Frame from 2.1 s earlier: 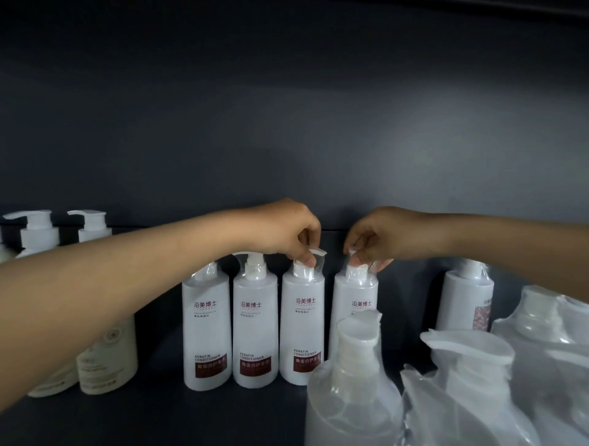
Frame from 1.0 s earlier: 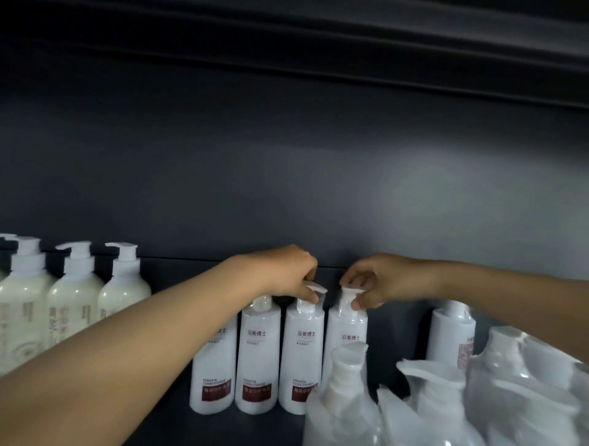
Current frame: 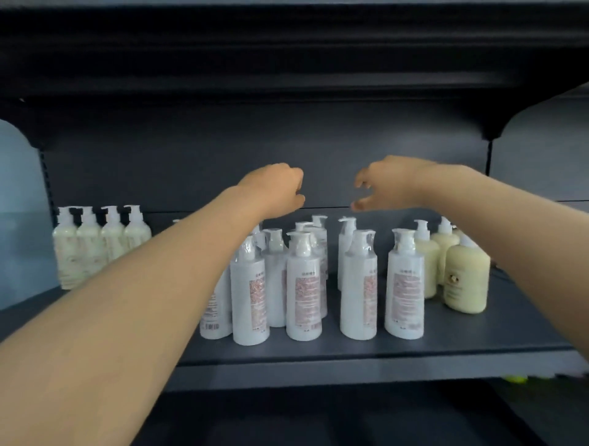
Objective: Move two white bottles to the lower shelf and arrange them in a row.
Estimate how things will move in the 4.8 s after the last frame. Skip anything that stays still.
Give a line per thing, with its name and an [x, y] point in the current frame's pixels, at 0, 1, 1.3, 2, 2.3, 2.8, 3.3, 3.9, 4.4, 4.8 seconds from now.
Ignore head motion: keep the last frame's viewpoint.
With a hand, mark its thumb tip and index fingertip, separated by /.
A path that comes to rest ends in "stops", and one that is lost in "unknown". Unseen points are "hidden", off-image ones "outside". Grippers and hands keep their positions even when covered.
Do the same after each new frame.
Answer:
white pump bottle with maroon label: [318, 237] [318, 241] [318, 246] [287, 244] [279, 247] [273, 247] [274, 249] [274, 246] stops
white pump bottle with maroon label: [346, 250] [347, 253] [347, 253] [314, 229] [300, 237] [295, 241] [296, 241] [299, 243] [292, 236] [290, 238]
left hand: [301, 192]/[295, 186] [318, 219]/[314, 216] [324, 223]/[321, 221] [295, 218]/[295, 212] [285, 224]/[289, 220] [287, 224]/[286, 219] [290, 223]/[279, 221] [270, 225]/[287, 218] [282, 222]/[283, 220] [279, 222]/[284, 219]
right hand: [347, 201]/[353, 184] [341, 229]/[339, 222] [341, 230]/[342, 226] [310, 218]/[311, 213] [300, 223]/[301, 220] [296, 218]/[294, 219] [293, 219]/[301, 221] [299, 216]/[308, 221] [299, 224]/[295, 220] [290, 221]/[302, 222]

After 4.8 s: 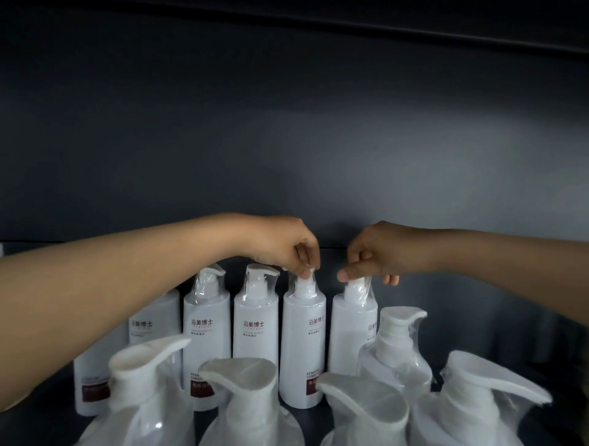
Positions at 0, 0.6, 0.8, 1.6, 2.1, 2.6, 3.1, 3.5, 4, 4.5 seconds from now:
white pump bottle with maroon label: [303, 342] [304, 343] [304, 342] [304, 341] [302, 309] stops
white pump bottle with maroon label: [352, 333] [353, 333] [352, 332] [349, 332] [351, 309] stops
left hand: [309, 276]/[316, 268] [316, 279]/[314, 273] [313, 279]/[319, 271] [316, 278]/[319, 264] [298, 237]/[291, 236] [217, 210]/[159, 217] unknown
right hand: [334, 276]/[355, 277] [337, 274]/[368, 274] [340, 277]/[352, 274] [348, 287]/[339, 273] [362, 258]/[360, 231] [419, 260]/[419, 219] unknown

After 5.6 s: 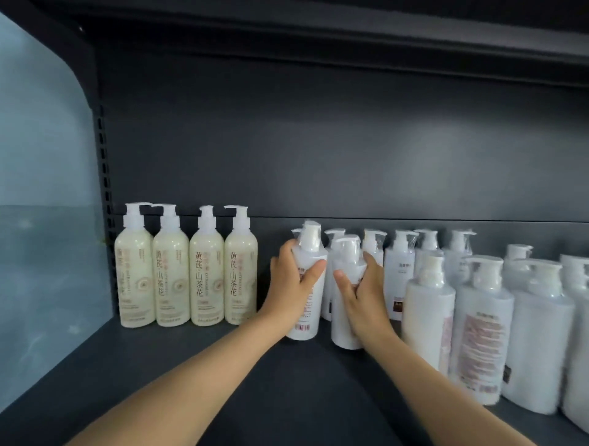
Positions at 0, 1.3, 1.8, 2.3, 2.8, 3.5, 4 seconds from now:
white pump bottle with maroon label: [306, 283] [303, 293] stops
left hand: [321, 259]/[302, 237] [309, 310]/[293, 284] [313, 305]/[291, 283] [327, 300]/[299, 288] [307, 304]/[298, 281] stops
right hand: [336, 268]/[360, 246] [331, 291]/[337, 286] [333, 295]/[350, 280] [338, 296]/[350, 278] [342, 297]/[344, 283] [326, 303]/[348, 283] [339, 299]/[347, 276]

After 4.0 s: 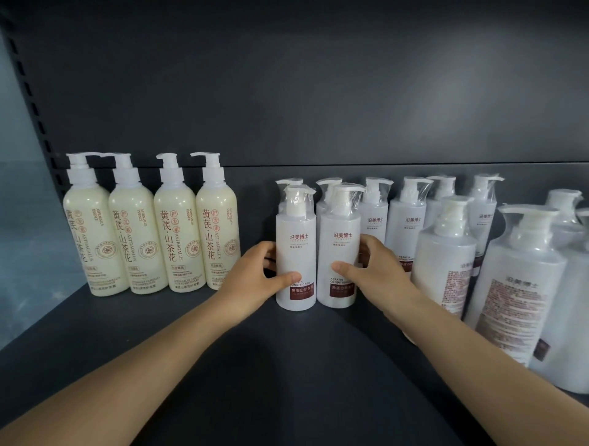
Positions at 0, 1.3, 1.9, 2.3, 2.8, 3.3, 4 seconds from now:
white pump bottle with maroon label: [296, 252] [298, 253] [297, 266] stops
white pump bottle with maroon label: [443, 271] [443, 271] [443, 271] [443, 271] [443, 271] [442, 284] [400, 243]
white pump bottle with maroon label: [515, 294] [515, 294] [515, 294] [515, 294] [515, 294] [513, 306] [464, 245]
left hand: [298, 271]/[286, 243] [296, 284]/[280, 268] [402, 279]/[364, 241] [555, 232]/[486, 203] [488, 199]/[458, 174] [474, 212]/[455, 201] [425, 189]/[413, 182]
right hand: [332, 261]/[344, 234] [335, 269]/[352, 256] [510, 342]/[499, 277] outside outside/[550, 184] [505, 240]/[524, 219] [471, 195]/[461, 183]

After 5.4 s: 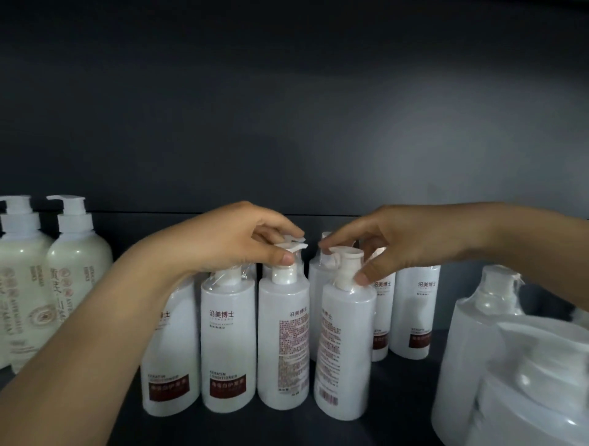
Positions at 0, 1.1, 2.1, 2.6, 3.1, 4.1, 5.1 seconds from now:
left hand: [296, 267]/[311, 242] [305, 273]/[323, 251] [305, 268]/[304, 255] [304, 267]/[306, 256] [305, 268]/[307, 254] [305, 269]/[307, 253] [397, 189]/[367, 193]
right hand: [351, 286]/[315, 249] [348, 276]/[330, 263] [337, 275]/[333, 261] [347, 284]/[329, 267] [332, 280]/[331, 260] [347, 281]/[335, 264] [510, 238]/[484, 198]

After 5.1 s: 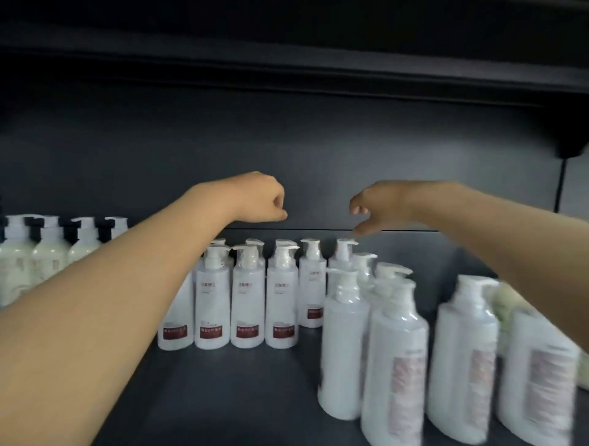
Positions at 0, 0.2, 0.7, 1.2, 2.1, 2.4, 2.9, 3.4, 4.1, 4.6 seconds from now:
white pump bottle with maroon label: [364, 274] [364, 274] [364, 274] [364, 274] [340, 273] [325, 274] [318, 279] stops
white pump bottle with maroon label: [385, 283] [385, 283] [385, 283] [390, 292] [383, 289] [359, 292] [353, 290] [352, 289] [355, 289] [359, 290]
left hand: [288, 211]/[279, 213] [327, 237]/[313, 239] [372, 247]/[355, 252] [370, 251]/[357, 254] [346, 250]/[341, 249] [330, 250]/[326, 248] [329, 252]/[326, 250] [319, 258]/[328, 253] [333, 250]/[323, 253] [321, 254]/[332, 250]
right hand: [351, 235]/[351, 216] [405, 243]/[403, 221] [471, 263]/[456, 242] [378, 264]/[380, 259] [377, 263]/[375, 261] [356, 255]/[355, 252] [351, 252]/[340, 250] [341, 253]/[350, 253] [346, 258]/[348, 253] [341, 251]/[352, 254]

